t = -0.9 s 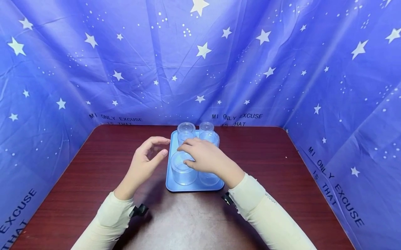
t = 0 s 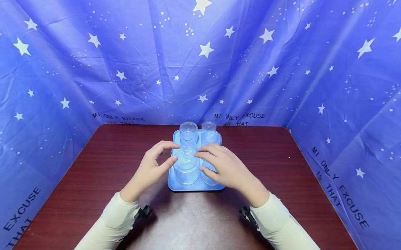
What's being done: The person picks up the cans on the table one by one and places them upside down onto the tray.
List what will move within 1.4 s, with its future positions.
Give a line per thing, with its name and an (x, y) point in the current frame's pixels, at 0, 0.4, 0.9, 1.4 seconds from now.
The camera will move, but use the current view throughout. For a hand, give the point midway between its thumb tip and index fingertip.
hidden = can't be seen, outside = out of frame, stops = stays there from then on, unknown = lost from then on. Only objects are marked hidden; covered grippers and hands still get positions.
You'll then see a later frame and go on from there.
right hand: (202, 162) (209, 166) (213, 166) (217, 163)

